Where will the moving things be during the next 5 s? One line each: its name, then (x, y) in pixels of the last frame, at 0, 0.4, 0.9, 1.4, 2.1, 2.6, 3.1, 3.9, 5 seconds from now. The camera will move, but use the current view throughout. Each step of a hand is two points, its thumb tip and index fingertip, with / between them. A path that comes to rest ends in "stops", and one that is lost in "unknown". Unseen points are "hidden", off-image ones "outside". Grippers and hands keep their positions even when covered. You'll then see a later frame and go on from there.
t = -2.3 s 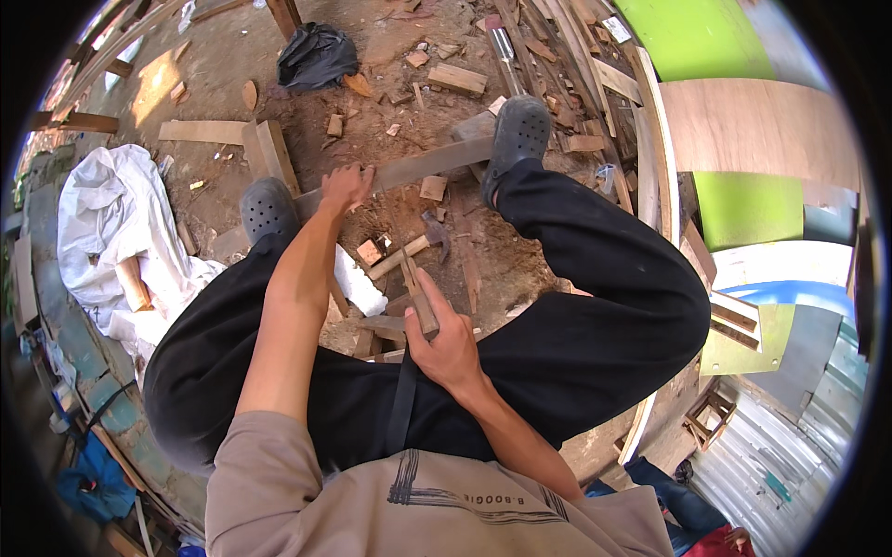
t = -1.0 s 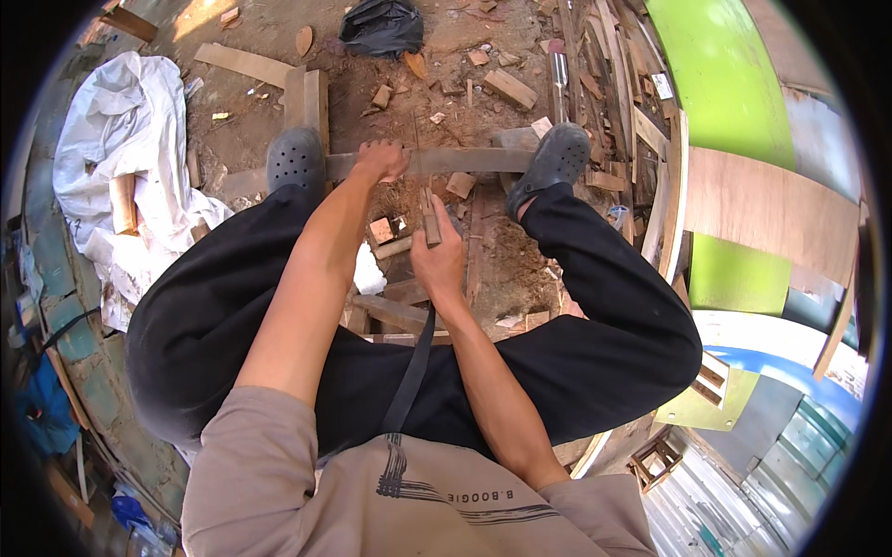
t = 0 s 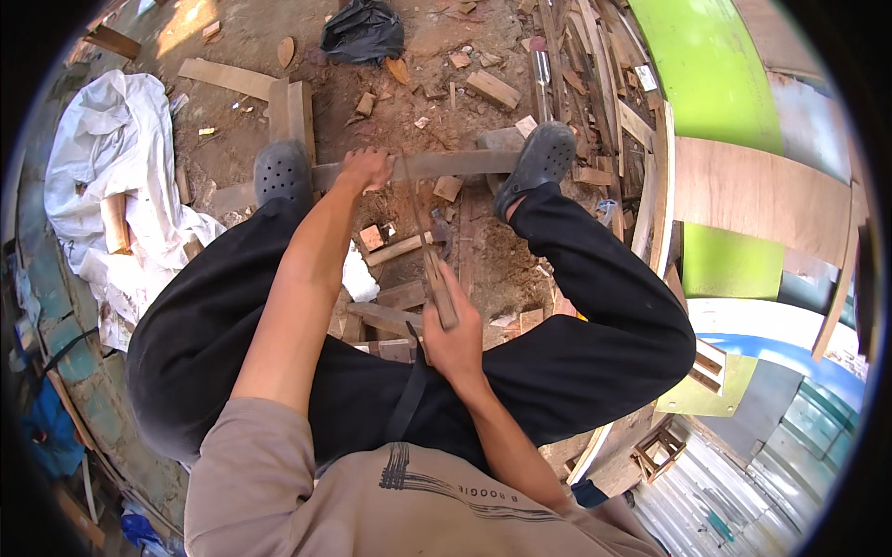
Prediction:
hand saw with wooden handle: (426, 248) (426, 236) (420, 174) (421, 220) (423, 181) (428, 243) (414, 192) (552, 247) (445, 237)
left hand: (393, 159)/(384, 154) (395, 159)/(386, 153) (401, 157)/(391, 157) (393, 156)/(384, 157) (400, 157)/(389, 158) (395, 158)/(386, 155) (389, 183)/(383, 150) (435, 217)/(437, 179) (392, 185)/(374, 147)
right hand: (427, 291)/(439, 250) (430, 278)/(438, 237) (421, 234)/(432, 199) (424, 266)/(434, 224) (427, 238)/(438, 199) (432, 288)/(440, 242) (408, 233)/(426, 196) (563, 302)/(568, 264) (454, 284)/(469, 243)

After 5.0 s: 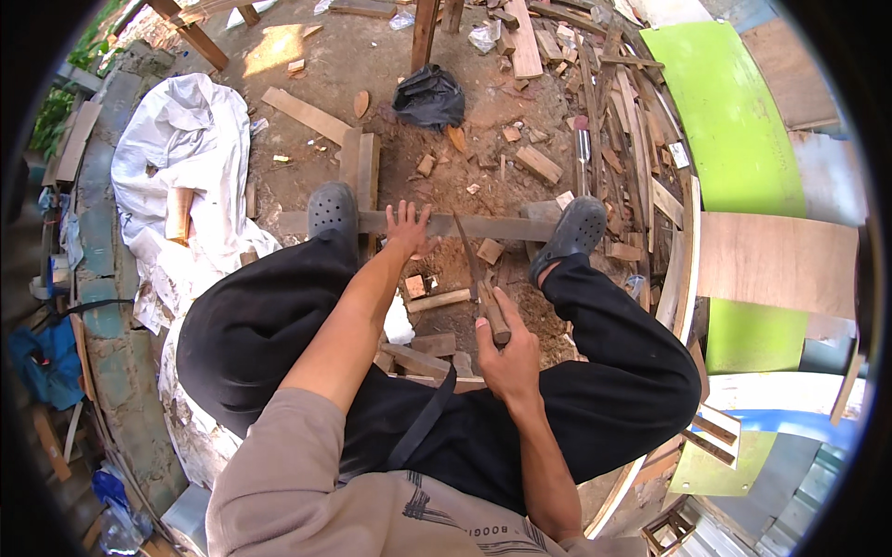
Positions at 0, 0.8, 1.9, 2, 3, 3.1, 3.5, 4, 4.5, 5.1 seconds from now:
hand saw with wooden handle: (479, 283) (467, 252) (479, 294) (481, 293) (461, 267) (473, 265) (507, 280) (505, 297) (495, 297) (478, 298)
left hand: (438, 241)/(426, 204) (423, 238)/(429, 216) (427, 260)/(431, 221) (426, 260)/(431, 220) (430, 269)/(433, 220) (429, 269)/(432, 219) (440, 266)/(430, 219) (462, 249)/(437, 219) (447, 217)/(434, 222) (451, 223)/(437, 220)
right hand: (482, 323)/(499, 290) (467, 285)/(479, 260) (480, 335)/(493, 302) (480, 330)/(492, 297) (457, 312)/(467, 278) (473, 315)/(487, 278) (508, 352)/(529, 304) (504, 344)/(526, 312) (495, 344)/(514, 311) (478, 345)/(497, 310)

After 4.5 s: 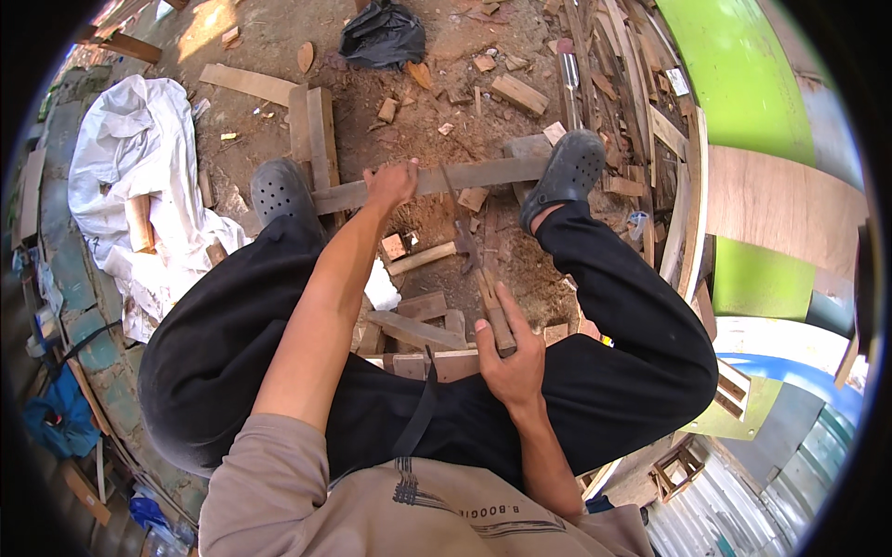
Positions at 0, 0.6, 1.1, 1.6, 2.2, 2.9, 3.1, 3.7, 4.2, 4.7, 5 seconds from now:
hand saw with wooden handle: (478, 267) (458, 272) (452, 262) (444, 214) (443, 210) (446, 237) (444, 227) (442, 198) (444, 241) (454, 268) (460, 284)
right hand: (483, 324)/(503, 282) (463, 327)/(482, 283) (456, 311)/(469, 270) (449, 275)/(460, 234) (450, 275)/(459, 233) (452, 290)/(457, 245) (450, 275)/(458, 233) (444, 261)/(457, 219) (451, 290)/(460, 247) (463, 318)/(469, 271) (462, 327)/(469, 282)

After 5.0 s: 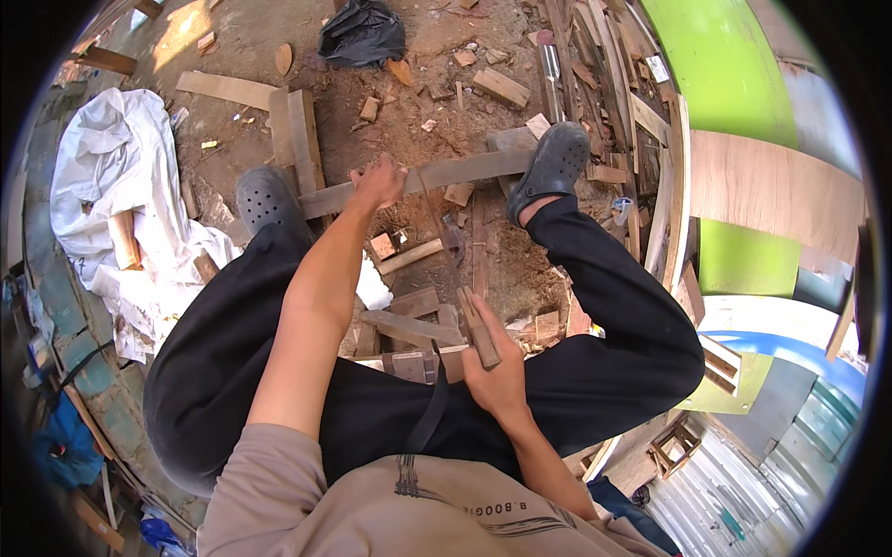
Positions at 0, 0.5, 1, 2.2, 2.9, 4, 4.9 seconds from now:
hand saw with wooden handle: (457, 278) (445, 210) (435, 232) (452, 267) (447, 263) (453, 271) (431, 197)
right hand: (461, 321)/(465, 276) (454, 271)/(459, 230) (448, 281)/(450, 235) (456, 315)/(463, 268) (453, 307)/(458, 259) (460, 315)/(467, 267) (448, 264)/(452, 221)

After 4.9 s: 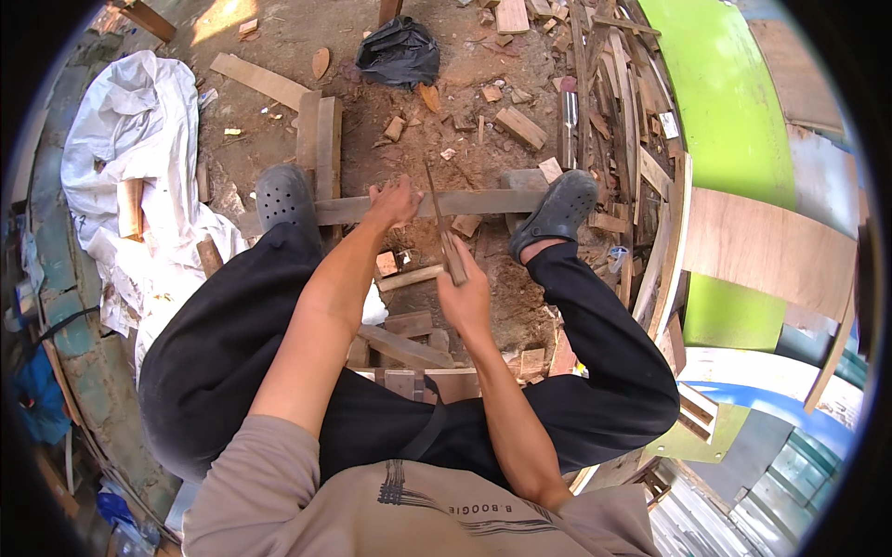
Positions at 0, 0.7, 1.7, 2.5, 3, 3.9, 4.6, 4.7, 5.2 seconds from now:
hand saw with wooden handle: (443, 227) (519, 322) (523, 289) (497, 289) (487, 291) (470, 290) (457, 307) stops
left hand: (422, 196)/(406, 184) (422, 187)/(403, 171) (410, 221)/(380, 201) (408, 217)/(394, 181) (406, 218)/(399, 184) (409, 223)/(393, 196) (421, 204)/(392, 203) stops
right hand: (451, 292)/(459, 252) (529, 406)/(543, 358) (527, 357)/(544, 316) (504, 352)/(520, 309) (496, 353)/(512, 311) (477, 350)/(493, 307) (461, 365)/(475, 324) (460, 369)/(475, 327) (455, 371)/(470, 328)

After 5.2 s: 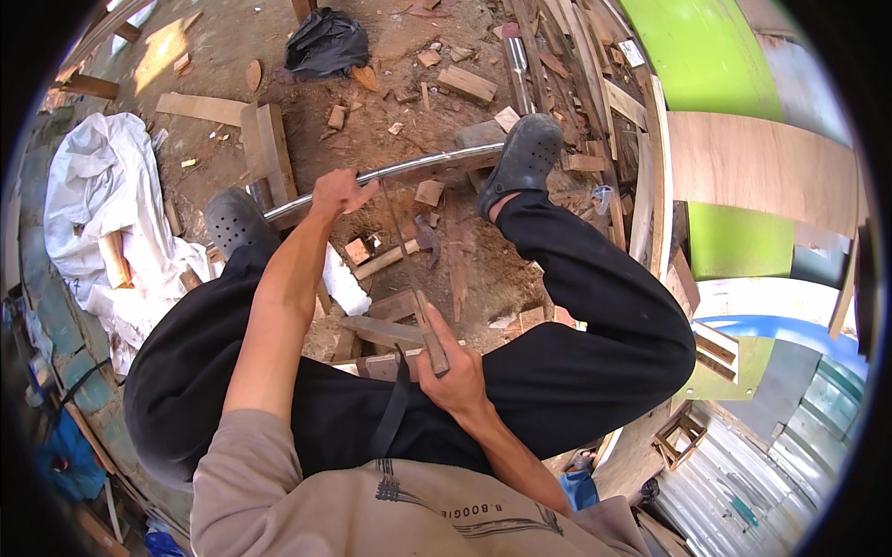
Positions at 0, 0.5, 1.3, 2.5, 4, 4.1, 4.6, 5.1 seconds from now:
hand saw with wooden handle: (414, 285) (406, 258) (409, 265) (401, 226) (397, 258) (394, 232) (392, 182) (395, 236)
left hand: (377, 184)/(350, 186) (376, 185)/(350, 185) (378, 185)/(352, 189) (367, 165)/(352, 183) (359, 170)/(344, 191) (357, 163)/(342, 184) (370, 161)/(352, 180) (363, 163)/(345, 181)
right hand: (426, 347)/(432, 299) (420, 326)/(425, 277) (418, 312)/(422, 265) (418, 287)/(422, 238) (409, 313)/(414, 263) (398, 280)/(404, 235) (405, 236)/(410, 195) (412, 297)/(413, 249)

